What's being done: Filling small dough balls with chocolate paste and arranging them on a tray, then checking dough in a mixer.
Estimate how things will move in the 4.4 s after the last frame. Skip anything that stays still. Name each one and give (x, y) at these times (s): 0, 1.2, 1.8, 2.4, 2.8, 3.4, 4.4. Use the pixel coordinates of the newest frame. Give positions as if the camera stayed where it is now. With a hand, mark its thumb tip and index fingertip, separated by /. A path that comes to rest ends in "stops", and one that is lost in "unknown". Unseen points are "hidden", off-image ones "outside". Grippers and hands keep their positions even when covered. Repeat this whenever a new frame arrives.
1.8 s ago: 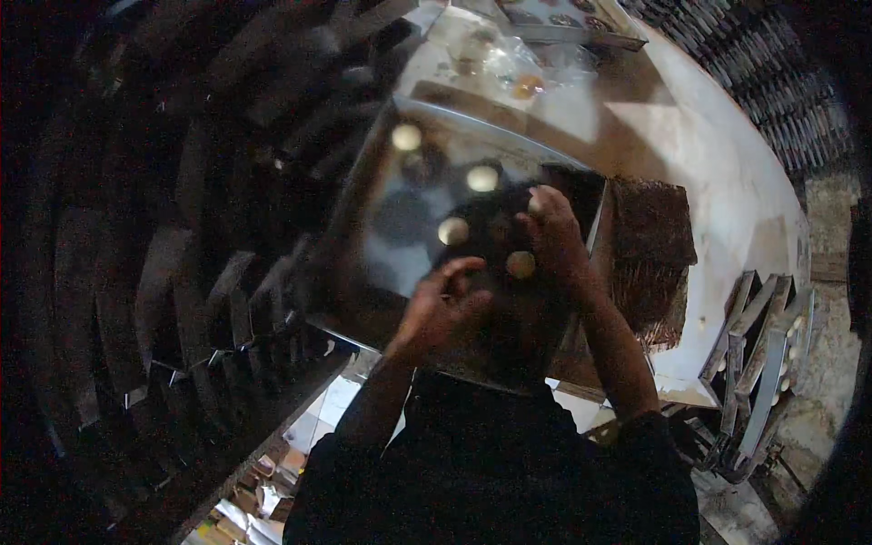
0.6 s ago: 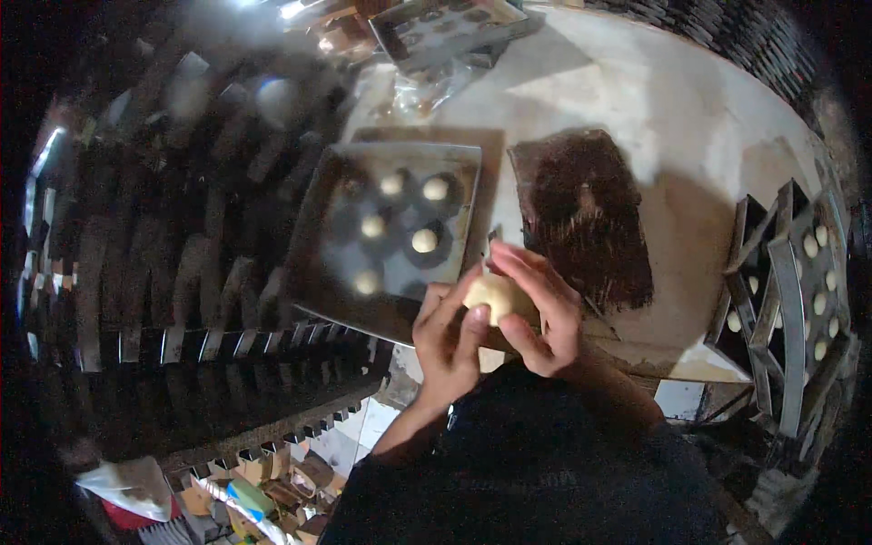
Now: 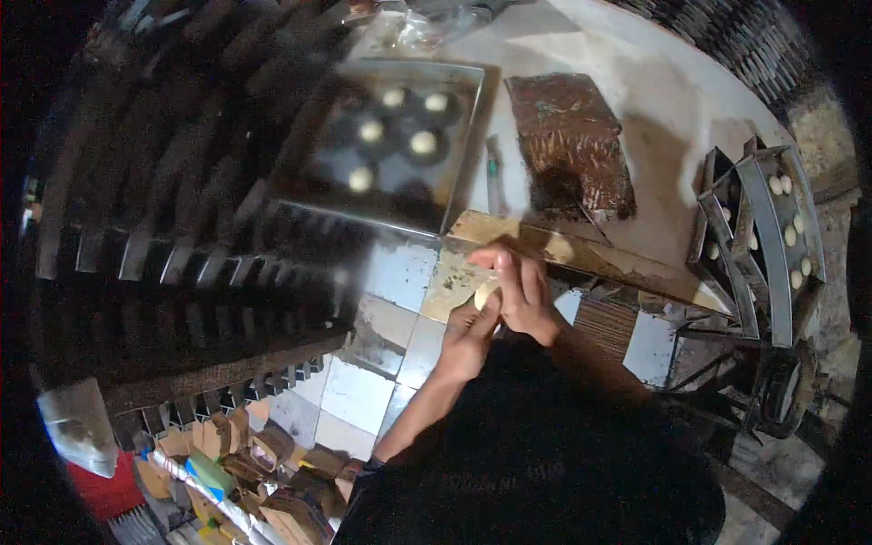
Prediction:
small dough ball: (488, 293) (557, 157) (497, 203) (319, 377) (324, 197) (371, 164) (355, 257)
thin metal spreading utensil: (594, 225) (564, 186) (582, 212) (597, 235) (597, 235) (597, 235) hidden
left hand: (488, 289)/(502, 291) (524, 162)/(531, 164) (504, 235)/(474, 197) (406, 348)/(377, 330) (345, 271)/(382, 240) (424, 175)/(411, 184) (337, 460)/(335, 457)
right hand: (507, 249)/(490, 248) (586, 209)/(573, 184) (491, 231)/(498, 201) (393, 359)/(377, 329) (392, 245)/(387, 211) (434, 183)/(419, 174) (335, 353)/(320, 343)

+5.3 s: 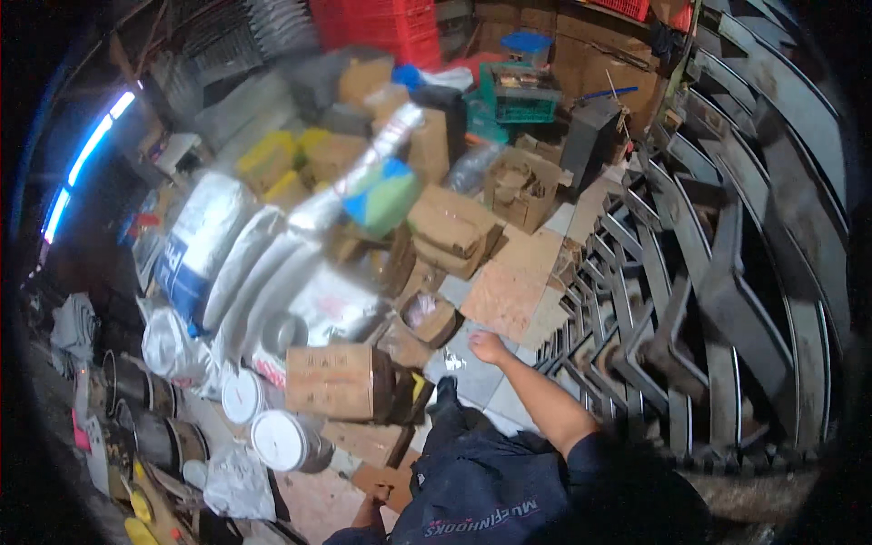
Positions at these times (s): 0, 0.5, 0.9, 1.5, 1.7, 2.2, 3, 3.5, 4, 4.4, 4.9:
left hand: (395, 489)/(396, 488) (421, 315)/(420, 316) (498, 229)/(495, 232) (597, 185)/(594, 188) (623, 174)/(619, 177) (680, 184)/(677, 187) (719, 198)/(717, 200) (745, 191)/(744, 192) (775, 210)/(775, 212) (775, 219)/(771, 219) (792, 248)/(791, 253)
right hand: (465, 343)/(467, 341) (526, 286)/(527, 289) (573, 289)/(572, 297) (606, 268)/(601, 276) (616, 251)/(611, 259) (629, 236)/(624, 242) (746, 196)/(747, 202) (787, 204)/(790, 206) (785, 223)/(787, 233) (786, 225)/(787, 232) (812, 238)/(812, 242)

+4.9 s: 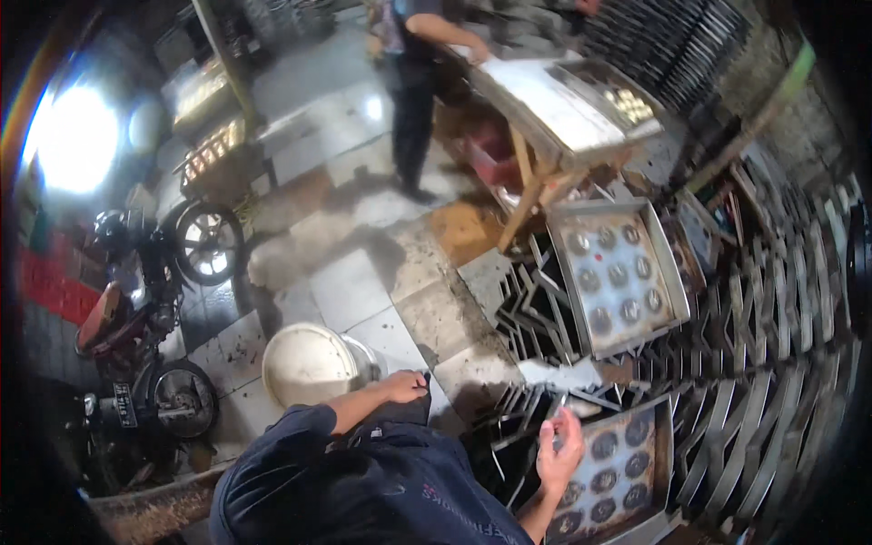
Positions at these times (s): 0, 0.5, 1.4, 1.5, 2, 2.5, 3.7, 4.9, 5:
bunch of dough balls: hidden hidden hidden hidden hidden hidden outside (345, 3) (328, 14)
bunch of dough balls: hidden hidden hidden hidden hidden hidden outside (316, 18) (302, 20)
left hand: (423, 394)/(420, 384) (353, 288)/(351, 289) (274, 204)/(274, 213) (276, 150)/(277, 157) (269, 134)/(271, 138) (280, 99)/(277, 104) (392, 5)/outside (349, 0)/(348, 3) (333, 11)/(330, 13)
right hand: (548, 421)/(560, 408) (536, 363)/(538, 371) (361, 156)/(366, 158) (378, 159)/(381, 163) (362, 90)/(365, 91) (348, 26)/(352, 22) outside (304, 21)/(317, 19) (289, 23)/(301, 22)

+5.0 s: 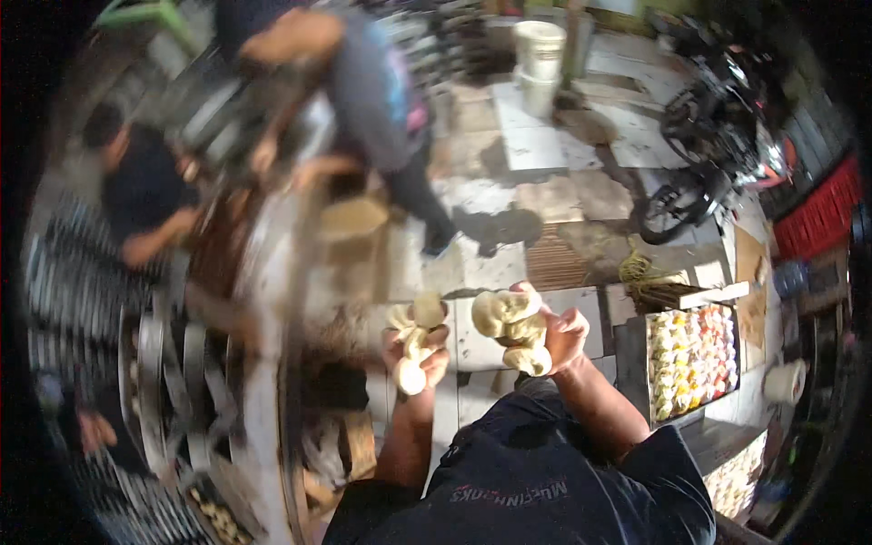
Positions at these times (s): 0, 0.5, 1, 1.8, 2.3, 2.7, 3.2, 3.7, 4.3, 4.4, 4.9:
bunch of dough balls: (416, 338) (569, 170) (617, 67) (635, 24) (631, 2) outside outside outside outside outside outside
bunch of dough balls: (512, 327) (640, 157) (679, 116) (663, 22) (660, 13) outside outside outside outside outside outside
left hand: (395, 332)/(411, 309) (556, 154)/(581, 155) (611, 58)/(622, 65) (632, 19)/(638, 25) outside/(631, 1) outside outside outside outside outside outside
right hand: (562, 319)/(518, 283) (651, 162)/(641, 144) (687, 117)/(686, 114) (666, 22)/(665, 22) (661, 11)/(659, 12) outside outside outside outside outside outside

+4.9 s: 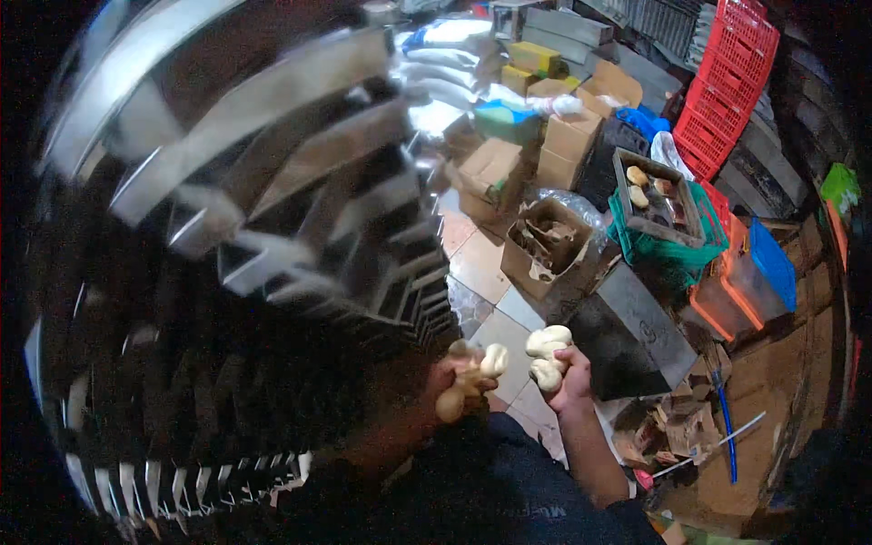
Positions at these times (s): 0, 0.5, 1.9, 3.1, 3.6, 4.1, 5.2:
bunch of dough balls: (470, 376) (532, 160) (357, 64) (214, 130) (183, 161) (147, 210) (133, 194)
bunch of dough balls: (548, 356) (573, 191) (438, 70) (265, 106) (236, 128) (158, 188) (152, 217)
left hand: (464, 356)/(486, 354) (522, 159)/(532, 161) (347, 79)/(353, 75) (210, 144)/(211, 141) (178, 172)/(179, 169) (143, 215)/(144, 217) (149, 175)/(143, 178)
right hand: (561, 352)/(552, 329) (584, 189)/(573, 184) (442, 69)/(436, 70) (266, 106)/(263, 109) (238, 128)/(236, 130) (165, 188)/(160, 191) (160, 209)/(156, 209)

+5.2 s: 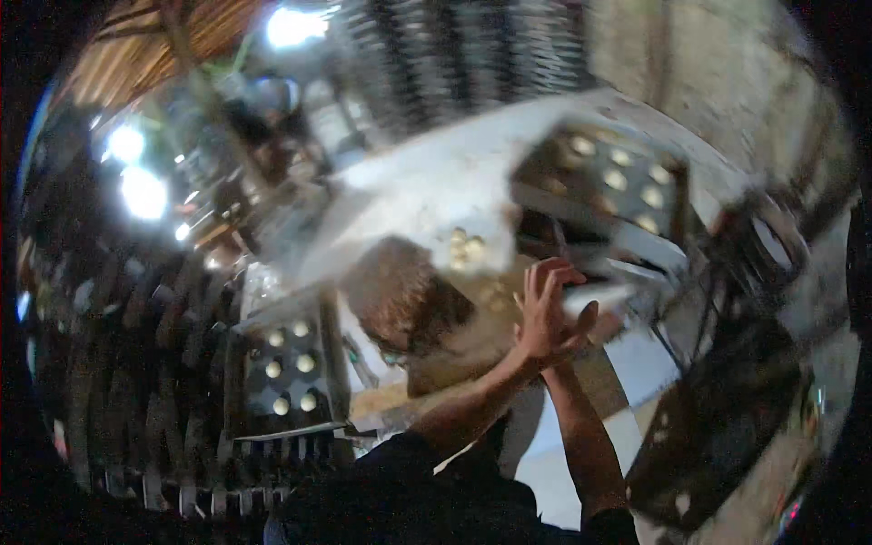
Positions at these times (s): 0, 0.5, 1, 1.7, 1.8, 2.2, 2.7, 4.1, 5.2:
left hand: (585, 304)/(573, 274) (562, 479)/(565, 475) outside unknown
right hand: (518, 327)/(533, 300) (682, 536)/(687, 527) outside unknown

